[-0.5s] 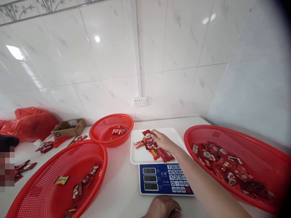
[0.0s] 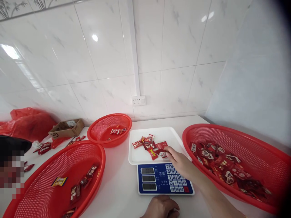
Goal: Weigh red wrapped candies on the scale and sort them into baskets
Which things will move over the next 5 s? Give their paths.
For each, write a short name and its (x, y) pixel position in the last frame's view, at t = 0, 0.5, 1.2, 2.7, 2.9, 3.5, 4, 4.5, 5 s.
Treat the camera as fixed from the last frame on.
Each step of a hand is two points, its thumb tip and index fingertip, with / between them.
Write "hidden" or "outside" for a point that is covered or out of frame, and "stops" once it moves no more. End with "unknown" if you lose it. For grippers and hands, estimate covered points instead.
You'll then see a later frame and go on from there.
red candy packet with round white label: (162, 147) (160, 146) (182, 166) (175, 180) (168, 186) (175, 212) (170, 217) (170, 214) (171, 213)
left hand: (175, 215)/(180, 210) (146, 160)/(148, 154) (158, 156)/(152, 140) (180, 183)/(177, 179) (167, 180)/(166, 185) (179, 210)/outside (171, 206)/outside (168, 201)/(166, 217) (164, 196)/(165, 213)
right hand: (166, 152)/(162, 151) (165, 145)/(161, 145) (186, 163)/(178, 159) (179, 179)/(170, 175) (173, 187)/(168, 190) outside (173, 211)/outside (174, 207)/outside (174, 205)/outside

